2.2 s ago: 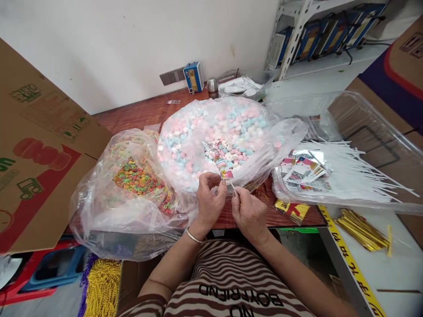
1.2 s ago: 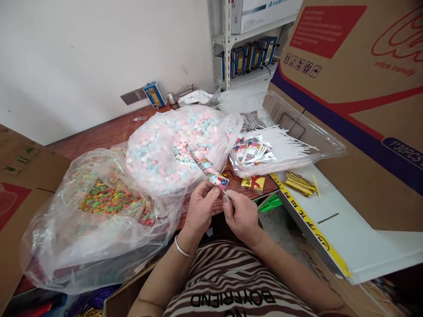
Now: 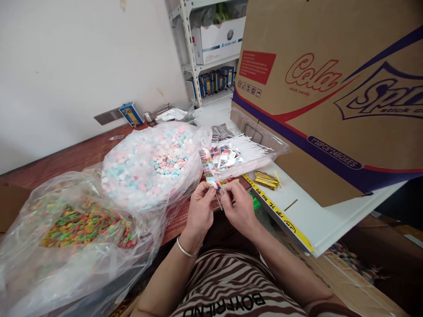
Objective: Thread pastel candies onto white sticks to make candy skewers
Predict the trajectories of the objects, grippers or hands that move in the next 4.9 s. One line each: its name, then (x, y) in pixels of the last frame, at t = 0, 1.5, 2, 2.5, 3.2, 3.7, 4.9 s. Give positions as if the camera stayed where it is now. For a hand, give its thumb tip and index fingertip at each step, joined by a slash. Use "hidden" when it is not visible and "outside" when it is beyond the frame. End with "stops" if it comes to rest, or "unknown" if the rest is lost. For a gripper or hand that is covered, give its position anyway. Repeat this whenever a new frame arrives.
candy skewer in printed wrapper: (210, 173) (280, 189) (181, 193) (164, 190) (161, 193) (154, 196) (154, 195)
left hand: (218, 187)/(215, 190) (285, 219)/(276, 219) (192, 214)/(191, 213) (175, 204)/(177, 205) (173, 208)/(176, 210) (165, 205)/(167, 205) (163, 204)/(167, 205)
right hand: (222, 190)/(222, 196) (285, 228)/(298, 218) (198, 217)/(195, 220) (184, 207)/(182, 206) (177, 215)/(182, 223) (176, 215)/(177, 223) (172, 216)/(176, 218)

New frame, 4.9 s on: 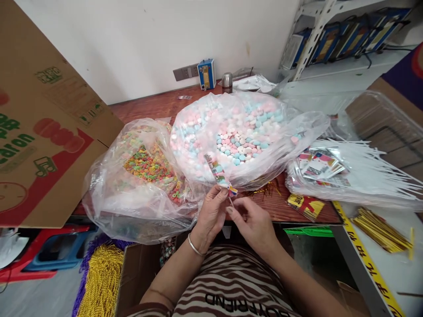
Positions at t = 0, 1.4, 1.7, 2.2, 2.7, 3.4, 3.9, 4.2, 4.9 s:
candy skewer in printed wrapper: (219, 173) (294, 203) (391, 269) (382, 270) (332, 246) (276, 203) (264, 199) (252, 192) (249, 192)
left hand: (229, 191)/(227, 191) (305, 231)/(292, 227) (387, 315)/(356, 292) outside/(364, 295) (345, 290)/(347, 293) (279, 228)/(277, 226) (278, 224)/(273, 221) (263, 211)/(260, 212) (260, 211)/(262, 213)
right hand: (232, 206)/(233, 210) (307, 254)/(309, 243) outside outside (351, 283)/(332, 268) (293, 225)/(282, 231) (277, 219)/(268, 222) (265, 227)/(261, 221) (258, 221)/(254, 226)

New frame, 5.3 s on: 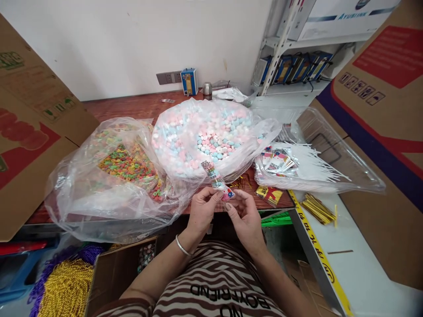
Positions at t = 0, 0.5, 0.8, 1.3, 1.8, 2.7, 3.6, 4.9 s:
candy skewer in printed wrapper: (215, 178) (213, 180) (210, 182) (205, 194) (189, 186) (206, 200) (209, 209) (224, 194)
gold twist tie: hidden hidden hidden hidden hidden hidden (225, 189) (212, 198)
left hand: (225, 193)/(225, 195) (225, 195)/(218, 197) (225, 197)/(223, 192) (217, 211)/(218, 212) (192, 195)/(192, 194) (192, 201)/(198, 203) (195, 207)/(196, 210) (210, 200)/(214, 197)
right hand: (227, 203)/(232, 193) (227, 203)/(222, 198) (225, 199)/(222, 202) (219, 209)/(218, 211) (239, 194)/(236, 194) (232, 191)/(227, 193) (225, 195)/(223, 197) (217, 208)/(210, 200)

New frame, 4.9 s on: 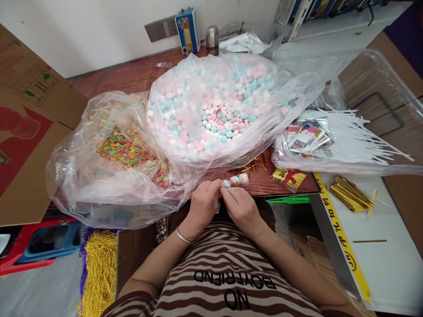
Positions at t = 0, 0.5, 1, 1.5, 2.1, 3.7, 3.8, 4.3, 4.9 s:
candy skewer in printed wrapper: (234, 181) (229, 163) (231, 164) (235, 165) (226, 197) hidden hidden hidden hidden
gold twist tie: (220, 186) (228, 181) (227, 181) (224, 179) (236, 179) hidden hidden hidden hidden
left hand: (217, 188)/(222, 184) (228, 180)/(226, 179) (228, 180)/(225, 179) (223, 181)/(225, 180) (216, 184)/(222, 177) (175, 234)/(175, 242) (188, 226)/(190, 232) (214, 217)/(225, 209) (228, 162)/(231, 154)
right hand: (225, 197)/(218, 189) (233, 184)/(233, 183) (229, 181)/(229, 185) (226, 181)/(227, 184) (239, 182)/(241, 189) (225, 206)/(227, 213) (278, 144)/(278, 155) (328, 121)/(345, 133) (228, 179)/(224, 183)

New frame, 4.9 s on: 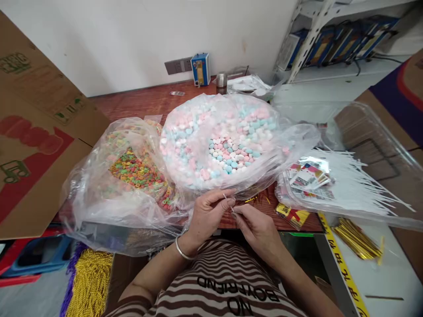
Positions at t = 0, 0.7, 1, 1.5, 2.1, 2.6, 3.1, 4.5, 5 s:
white stick: (231, 207) (221, 203) (220, 197) (249, 174) (249, 177) (250, 176) (248, 176) (240, 186) (202, 192)
white pastel candy: hidden hidden hidden hidden hidden (234, 164) (244, 171) (237, 176) (199, 188)
blue pastel candy: hidden hidden hidden hidden hidden hidden hidden (230, 165) (196, 187)
left hand: (235, 200)/(237, 192) (224, 192)/(224, 186) (222, 190)/(221, 181) (222, 172)/(223, 172) (222, 161)/(224, 160) (233, 167)/(234, 163) (236, 161)/(230, 157) (236, 170)/(235, 164) (194, 195)/(201, 184)
right hand: (234, 214)/(229, 217) (223, 206)/(219, 212) (224, 205)/(224, 213) (245, 172)/(243, 176) (249, 176)/(243, 179) (250, 176)/(244, 180) (249, 184)/(243, 169) (240, 185)/(232, 175) (197, 190)/(199, 195)

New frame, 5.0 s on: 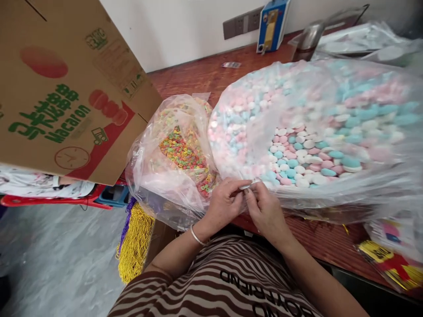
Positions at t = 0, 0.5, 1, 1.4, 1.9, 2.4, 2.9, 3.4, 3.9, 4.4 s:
white stick: (252, 194) (217, 180) (206, 172) stops
white pastel candy: (249, 188) (215, 178) (204, 170) stops
blue pastel candy: (246, 186) (214, 175) (203, 167) (205, 168) (202, 168) (204, 170) (204, 168) stops
red candy ring: hidden hidden hidden hidden (196, 160) (202, 168) stops
left hand: (241, 194)/(253, 184) (193, 152)/(197, 151) (195, 157)/(198, 154) (196, 158)/(198, 160) (197, 158)/(195, 158) (186, 165)/(193, 163) (195, 161)/(195, 160) (197, 165)/(196, 163) (193, 154)/(197, 155) (196, 157)/(195, 156)
right hand: (247, 190)/(247, 196) (217, 184)/(218, 188) (206, 174)/(208, 179) stops

